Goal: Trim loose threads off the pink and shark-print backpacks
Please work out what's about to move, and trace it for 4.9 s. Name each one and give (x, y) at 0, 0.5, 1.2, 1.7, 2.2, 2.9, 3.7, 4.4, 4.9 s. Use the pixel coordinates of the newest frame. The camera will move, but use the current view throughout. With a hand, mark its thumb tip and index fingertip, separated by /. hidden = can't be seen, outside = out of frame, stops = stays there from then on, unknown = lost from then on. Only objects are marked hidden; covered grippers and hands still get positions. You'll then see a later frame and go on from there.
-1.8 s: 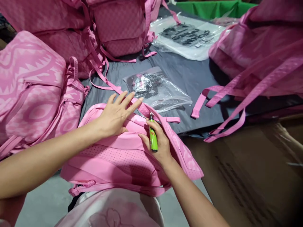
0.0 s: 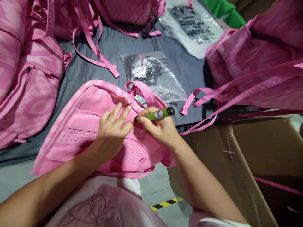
pink shark-print backpack: (104, 134) (105, 131) (105, 133) (117, 153) (119, 160) (120, 155) (118, 151) (122, 149) (116, 148)
green thread trimmer: (155, 115) (161, 113) (162, 113) (141, 145) (134, 164) (145, 134) (130, 121) (131, 122) (133, 120)
left hand: (129, 126)/(128, 127) (129, 126)/(128, 128) (129, 127)/(129, 127) (114, 112)/(122, 95) (116, 119)/(127, 93) (118, 119)/(131, 95) (111, 112)/(122, 93) (108, 111)/(122, 89) (121, 115)/(136, 93)
right hand: (141, 115)/(142, 118) (144, 116)/(145, 118) (142, 115)/(143, 118) (128, 137)/(125, 125) (125, 149)/(123, 144) (137, 127)/(141, 114) (132, 122)/(133, 103) (133, 120)/(133, 98) (131, 120)/(132, 105)

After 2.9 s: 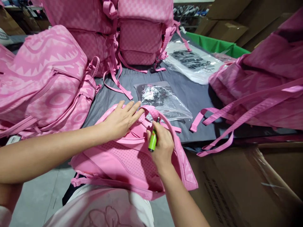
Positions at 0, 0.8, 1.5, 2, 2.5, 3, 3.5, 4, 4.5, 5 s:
pink shark-print backpack: (133, 154) (131, 153) (134, 150) (129, 151) (127, 147) stops
green thread trimmer: (153, 139) (141, 131) (142, 130) (143, 130) (142, 128) (160, 138) (146, 133) (144, 133) (145, 135) (145, 136)
left hand: (132, 127)/(142, 110) (127, 121)/(136, 109) (125, 121)/(136, 106) (134, 125)/(146, 109) (133, 123)/(143, 109) (134, 120)/(142, 109) (134, 119)/(142, 109) (134, 119)/(142, 108) (134, 118)/(142, 108) (132, 119)/(142, 109)
right hand: (147, 133)/(149, 123) (143, 131)/(144, 116) (144, 129)/(144, 113) (142, 130)/(143, 118) (142, 130)/(144, 116) (148, 131)/(150, 131) (139, 135)/(136, 131) stops

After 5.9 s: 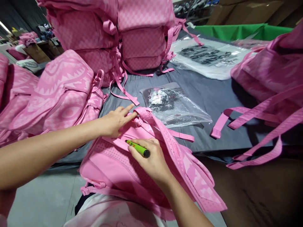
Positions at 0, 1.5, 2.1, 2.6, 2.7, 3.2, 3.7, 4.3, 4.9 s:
pink shark-print backpack: (140, 165) (139, 159) (141, 159) (138, 158) (137, 159) (134, 159) (135, 160) (130, 160) (124, 157)
green thread trimmer: (139, 149) (133, 143) (128, 144) (130, 142) (130, 142) (126, 138) (124, 138) (122, 136) (211, 137)
left hand: (120, 130)/(136, 114) (113, 128)/(125, 106) (111, 129)/(119, 105) (111, 128)/(119, 105) (111, 128)/(119, 105) (112, 128)/(120, 105) (112, 127)/(120, 106) (112, 127)/(119, 105) (113, 125)/(118, 106)
right hand: (130, 146)/(128, 142) (127, 141)/(123, 135) (124, 143)/(119, 139) (126, 139)/(121, 134) (123, 139)/(120, 133) (122, 138)/(119, 132) (121, 137)/(118, 132) (119, 136)/(116, 133) (188, 127)/(178, 121)

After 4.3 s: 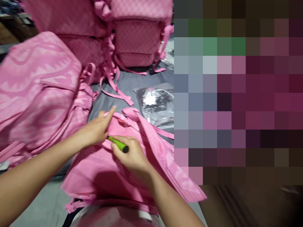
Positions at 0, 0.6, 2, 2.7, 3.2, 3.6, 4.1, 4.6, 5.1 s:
pink shark-print backpack: (125, 167) (119, 164) (126, 162) (125, 174) (119, 199) (119, 199) (123, 175) (122, 176) (119, 177)
green thread trimmer: (119, 144) (208, 143) hidden (213, 144) (188, 189) (149, 182) (128, 144) (120, 149) (107, 138)
black hang tag: hidden hidden hidden (178, 137) (136, 187) (122, 192) (118, 143) hidden hidden
left hand: (105, 132)/(112, 107) (106, 130)/(112, 107) (106, 131)/(113, 107) (115, 130)/(119, 109) (123, 180)/(132, 179) (111, 182)/(119, 183) (99, 150)/(92, 132) (99, 154)/(91, 136) (97, 155)/(91, 135)
right hand: (115, 144)/(111, 141) (187, 133)/(176, 126) (157, 112)/(153, 111) (187, 136)/(184, 133) (155, 174)/(149, 163) (121, 191)/(127, 177) (126, 146)/(122, 146) (118, 148)/(116, 148) (102, 142)/(103, 144)

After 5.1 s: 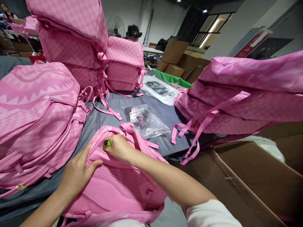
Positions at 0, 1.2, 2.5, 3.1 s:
pink shark-print backpack: (118, 178) (117, 176) (122, 175) (123, 171)
green thread trimmer: (107, 144) (107, 152) (126, 156) (177, 117)
right hand: (104, 147)/(104, 149) (104, 155)/(106, 153) (124, 153)/(123, 155) (166, 117)/(166, 113)

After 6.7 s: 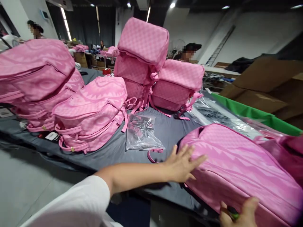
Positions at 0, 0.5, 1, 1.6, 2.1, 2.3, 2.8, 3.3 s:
pink shark-print backpack: (241, 170) (220, 164) (218, 153) (216, 146) stops
pink shark-print backpack: (92, 104) (92, 105) (93, 105) (95, 106) (83, 101) (84, 119) (115, 161) (113, 168)
green thread trimmer: hidden hidden hidden (144, 132) (141, 136) (138, 141) (162, 174) (164, 190)
clear plastic bag of tags: (143, 132) (143, 132) (143, 132) (158, 130) (162, 133) stops
left hand: (193, 174)/(202, 154) (106, 118)/(100, 109) (106, 115)/(103, 113) (106, 114)/(106, 108) (35, 54)/(44, 67) outside (100, 192)/(104, 175) (143, 175)/(145, 166)

